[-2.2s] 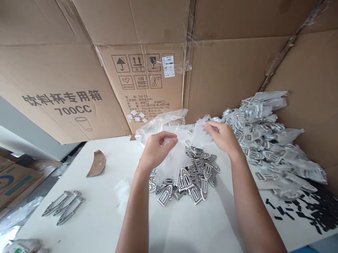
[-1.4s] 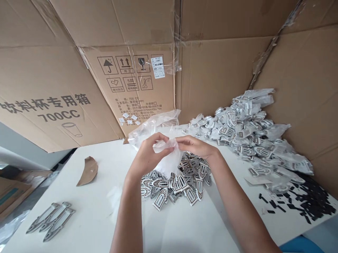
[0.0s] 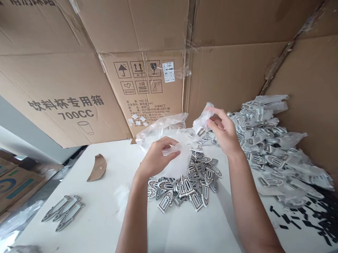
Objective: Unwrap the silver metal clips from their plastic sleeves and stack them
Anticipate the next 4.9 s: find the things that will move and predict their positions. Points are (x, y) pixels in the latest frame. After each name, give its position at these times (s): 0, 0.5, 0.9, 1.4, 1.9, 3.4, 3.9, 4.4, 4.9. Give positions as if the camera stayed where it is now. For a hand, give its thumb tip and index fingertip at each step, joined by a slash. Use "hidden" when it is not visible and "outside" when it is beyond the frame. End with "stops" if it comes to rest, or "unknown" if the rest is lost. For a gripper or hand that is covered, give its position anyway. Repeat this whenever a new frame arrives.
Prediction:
bunch of empty plastic sleeves: (175, 160) (182, 166) (177, 151) (178, 155) (170, 154) (170, 156) (180, 160) (176, 157) (176, 157)
silver metal clip: (201, 131) (197, 131) (194, 131) (189, 131) (210, 135) (191, 151) hidden hidden hidden
clear plastic sleeve: (203, 118) (190, 139) (168, 118) (174, 120) (198, 134) (199, 141) hidden hidden hidden
left hand: (179, 151)/(179, 151) (189, 152)/(187, 157) (169, 132)/(170, 133) (177, 138)/(178, 131) (169, 135)/(167, 133) (170, 136)/(168, 134) (183, 147)/(180, 143) (177, 148)/(174, 150) (176, 146)/(173, 149)
right hand: (207, 121)/(206, 111) (198, 133)/(192, 131) (190, 139)/(182, 128) (193, 126)/(192, 127) (210, 126)/(212, 128) (204, 132)/(206, 135) (183, 141)/(184, 143) (198, 131)/(196, 133) (207, 141)/(206, 142)

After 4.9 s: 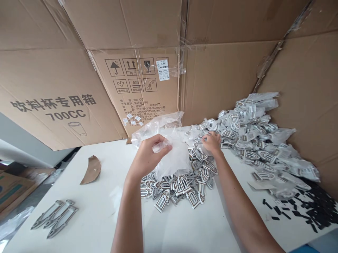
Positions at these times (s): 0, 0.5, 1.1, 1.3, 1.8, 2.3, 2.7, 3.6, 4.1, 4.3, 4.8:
bunch of empty plastic sleeves: (172, 156) (172, 157) (171, 164) (176, 167) (177, 170) (176, 170) (175, 170) (169, 164) stops
silver metal clip: hidden (208, 134) (192, 132) (186, 133) (174, 141) (168, 139) (170, 135) (203, 140) (205, 141) (206, 141) (209, 141)
clear plastic sleeve: hidden hidden (197, 126) (192, 128) (178, 136) (178, 145) (179, 144) (196, 136) (197, 137) (200, 139) (203, 143)
left hand: (172, 145)/(169, 148) (172, 145)/(168, 149) (166, 149)/(168, 144) (172, 150)/(177, 142) (177, 147)/(179, 143) (175, 144)/(175, 140) (175, 142)/(176, 139) (166, 140)/(165, 137) (167, 140)/(166, 138) stops
right hand: (203, 139)/(202, 141) (207, 135)/(206, 136) (206, 124)/(204, 122) (204, 131)/(203, 126) (183, 135)/(178, 129) (178, 141)/(172, 139) (177, 142)/(179, 144) (203, 135)/(203, 137) (207, 136)/(207, 138) (210, 136)/(210, 137) (214, 136)/(213, 136)

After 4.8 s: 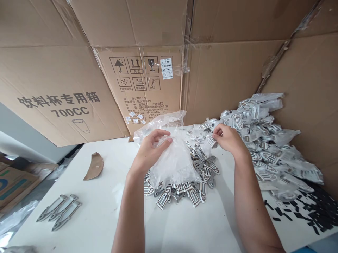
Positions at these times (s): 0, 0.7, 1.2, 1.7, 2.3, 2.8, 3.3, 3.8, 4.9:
bunch of empty plastic sleeves: (173, 162) (174, 163) (173, 171) (168, 166) (169, 166) (170, 166) (171, 165) (172, 165) (176, 166)
silver metal clip in sleeve: hidden hidden hidden hidden hidden (207, 128) (207, 134) (209, 133) (213, 143)
left hand: (171, 139)/(170, 136) (172, 141)/(171, 137) (181, 151)/(180, 137) (174, 149)/(172, 149) (175, 149)/(173, 149) (176, 150)/(174, 151) (177, 150)/(176, 151) (178, 151)/(176, 151) (182, 152)/(179, 152)
right hand: (216, 136)/(215, 136) (212, 130)/(209, 129) (176, 145)/(172, 136) (197, 133)/(201, 132) (206, 131)/(208, 128) (208, 127)/(209, 126) (206, 131)/(211, 130) (211, 131)/(215, 133) (213, 140)/(211, 142)

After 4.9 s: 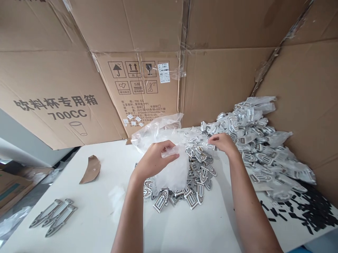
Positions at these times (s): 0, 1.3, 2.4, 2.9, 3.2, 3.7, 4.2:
right hand: (209, 142)/(208, 144) (215, 136)/(213, 138) (177, 147)/(176, 149) (206, 133)/(208, 132) (212, 139)/(214, 138) (210, 141)/(213, 140) (213, 131)/(219, 130)

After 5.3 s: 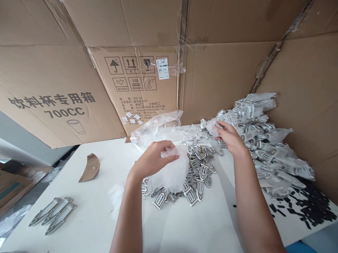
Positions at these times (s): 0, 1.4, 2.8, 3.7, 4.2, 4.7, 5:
silver metal clip in sleeve: (213, 127) (213, 144) hidden hidden hidden hidden hidden
silver metal clip in sleeve: hidden hidden hidden (215, 129) (209, 135) (210, 136) (213, 133)
left hand: (178, 155)/(175, 156) (179, 155)/(175, 157) (177, 154)/(175, 149) stops
right hand: (212, 127)/(211, 125) (212, 136)/(214, 136) (210, 140)/(212, 144) (208, 134)/(217, 121) (200, 144)/(205, 131) (201, 140)/(207, 136) (207, 133)/(208, 132)

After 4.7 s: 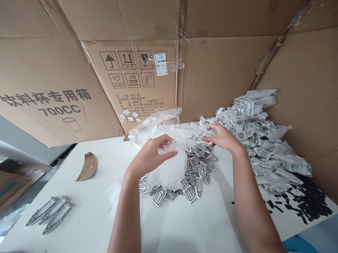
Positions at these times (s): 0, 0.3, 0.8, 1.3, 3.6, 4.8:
silver metal clip in sleeve: (209, 134) (212, 131) (213, 137) (216, 138) hidden hidden
left hand: (177, 151)/(174, 147) (177, 152)/(174, 148) (178, 151)/(174, 148) (178, 152)/(174, 148) outside (145, 246)/(147, 252)
right hand: (199, 138)/(206, 133) (206, 130)/(207, 129) (212, 131)/(216, 136) (214, 129)/(214, 132) unknown

